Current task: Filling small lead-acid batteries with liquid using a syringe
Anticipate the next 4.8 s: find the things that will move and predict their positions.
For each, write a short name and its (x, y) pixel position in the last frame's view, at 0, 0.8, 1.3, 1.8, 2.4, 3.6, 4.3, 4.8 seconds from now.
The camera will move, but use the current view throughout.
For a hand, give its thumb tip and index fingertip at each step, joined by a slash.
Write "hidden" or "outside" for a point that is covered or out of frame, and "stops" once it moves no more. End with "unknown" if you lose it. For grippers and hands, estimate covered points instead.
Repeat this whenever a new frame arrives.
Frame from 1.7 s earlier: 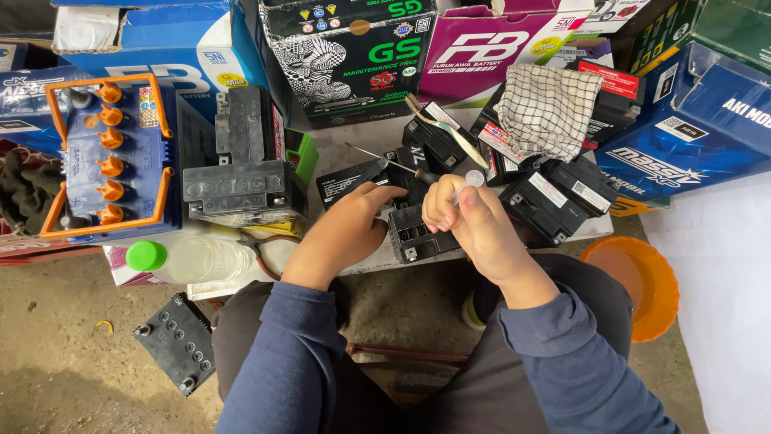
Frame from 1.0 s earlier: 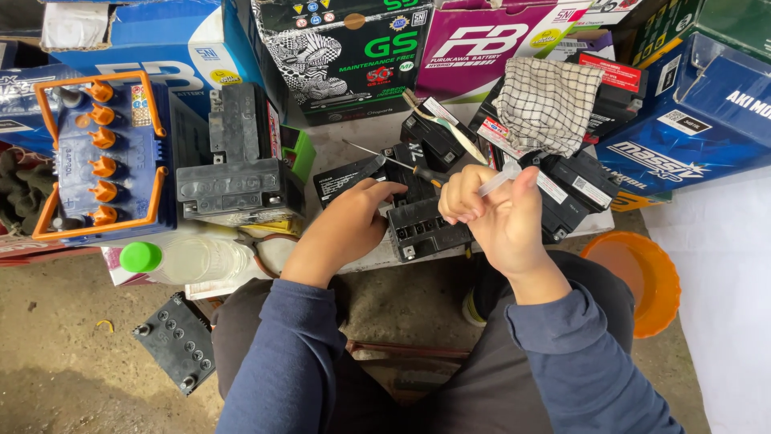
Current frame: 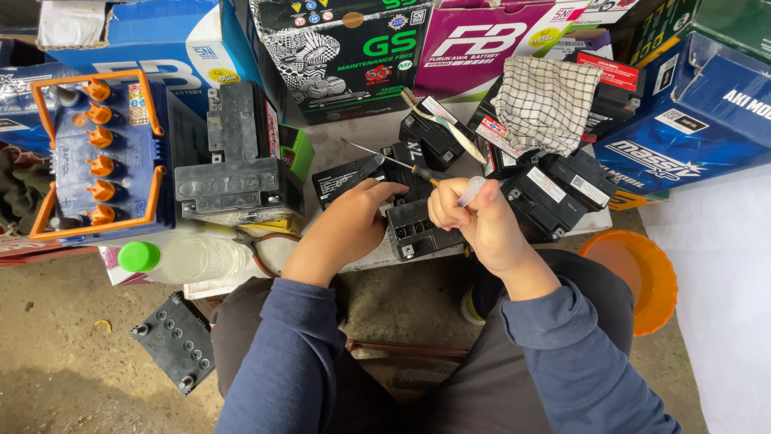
right hand: (496, 177)/(467, 221) (494, 181)/(466, 221) (474, 176)/(461, 218) (469, 180)/(444, 208) (464, 179)/(443, 204) (457, 183)/(444, 202) (454, 186)/(444, 202) (453, 189)/(443, 203)

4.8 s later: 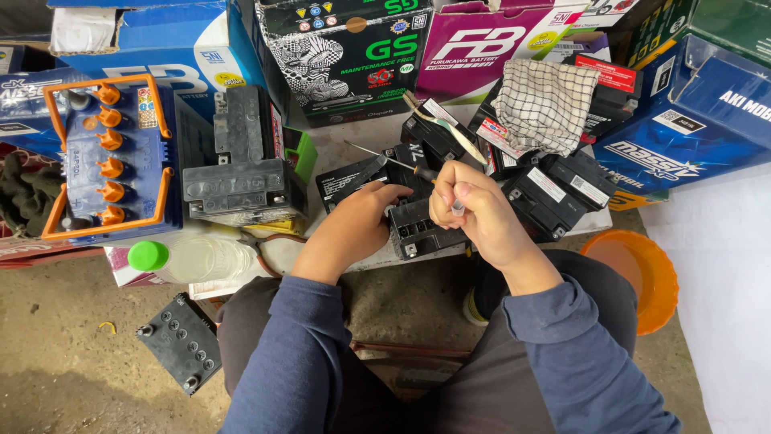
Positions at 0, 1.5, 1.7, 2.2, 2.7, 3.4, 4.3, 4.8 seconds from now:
right hand: (454, 188)/(444, 203) (564, 99)/(526, 79) (603, 48)/(564, 36) (576, 64)/(571, 52) (554, 68)/(570, 49) (557, 64)/(556, 53) (502, 188)/(471, 183) (508, 189)/(462, 206)

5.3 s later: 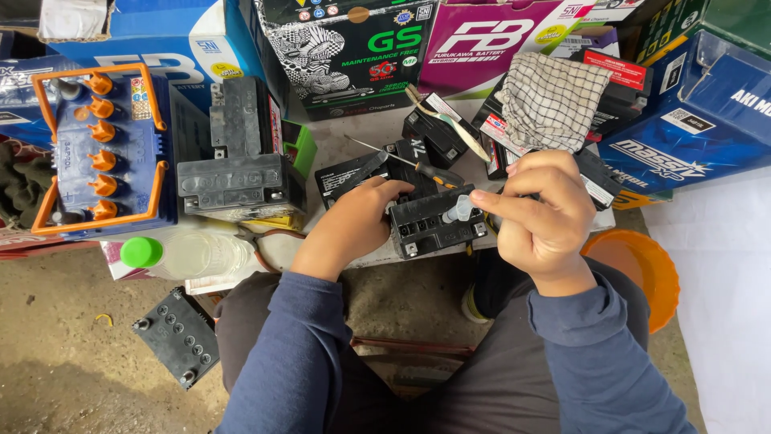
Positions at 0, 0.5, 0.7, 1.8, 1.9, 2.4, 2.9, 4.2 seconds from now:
left hand: (380, 218)/(410, 189) (378, 219)/(409, 189) (379, 219)/(408, 189) (378, 219)/(408, 190) (379, 218)/(409, 188) (387, 186)/(407, 170) (412, 176)/(417, 170) (411, 180)/(418, 171)
right hand: (507, 177)/(474, 200) (502, 176)/(470, 200) (503, 175)/(469, 199) (493, 181)/(458, 199) (484, 194)/(457, 197) (459, 211)/(444, 203) (449, 225)/(442, 206) (461, 215)/(441, 207)

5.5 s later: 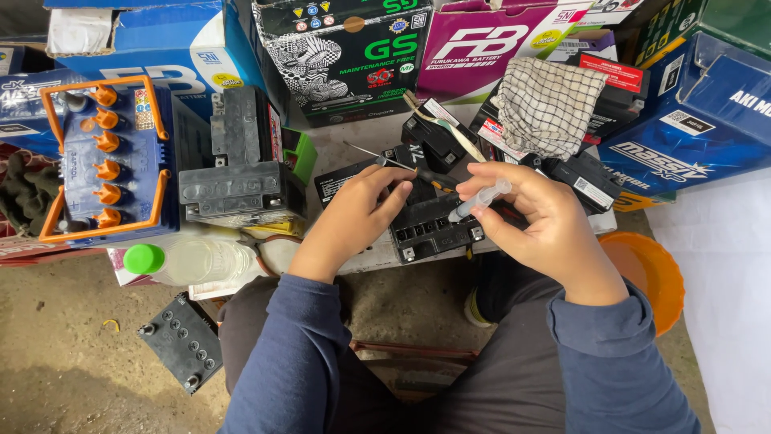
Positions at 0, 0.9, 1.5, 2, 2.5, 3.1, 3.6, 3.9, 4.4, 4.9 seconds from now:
clear plastic syringe: (476, 203) (463, 214) (454, 214) (457, 211) (455, 212) (457, 210) (455, 212) (453, 211) (451, 207) (455, 203)
right hand: (475, 213)/(469, 168) (460, 224)/(447, 216) (456, 219)/(443, 184) (469, 207)/(442, 176) (461, 209)/(436, 205) (464, 207)/(440, 217) (461, 212)/(438, 231) (459, 211)/(443, 233) (455, 205)/(440, 231) (458, 203)/(445, 233)

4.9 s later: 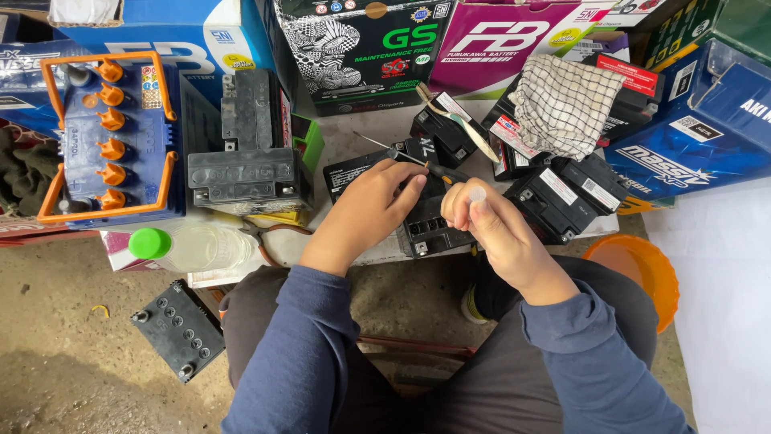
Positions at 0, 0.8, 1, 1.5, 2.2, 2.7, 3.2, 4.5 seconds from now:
clear plastic syringe: (473, 199) (505, 181) (510, 184) (493, 207) (483, 207) (483, 207) (476, 202) (473, 181)
right hand: (477, 199)/(461, 229) (518, 182)/(492, 209) (534, 187)/(500, 212) (516, 191)/(495, 232) (487, 197)/(482, 221) (484, 196)/(474, 203) (487, 204)/(455, 203) (478, 177)/(456, 215)

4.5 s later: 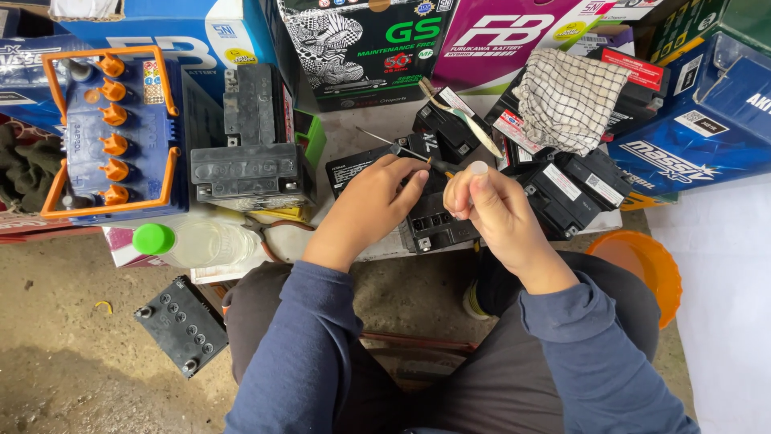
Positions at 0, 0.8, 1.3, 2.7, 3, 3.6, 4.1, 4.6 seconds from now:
clear plastic syringe: (475, 176) (564, 186) (544, 193) (639, 302) (636, 298) (636, 297) (625, 300) (627, 301)
left hand: (422, 175)/(429, 168) (427, 176)/(437, 167) (417, 175)/(429, 162) (631, 296)/(629, 293) (610, 295)/(599, 297) (616, 294)/(598, 299) (609, 290)/(591, 298) (606, 290)/(589, 296)
right hand: (479, 172)/(457, 210) (597, 171)/(551, 194) (565, 183)/(550, 168) (641, 301)/(647, 301) (634, 302)/(643, 305) (636, 307)/(647, 301) (627, 312)/(633, 312) (626, 313)/(629, 309)

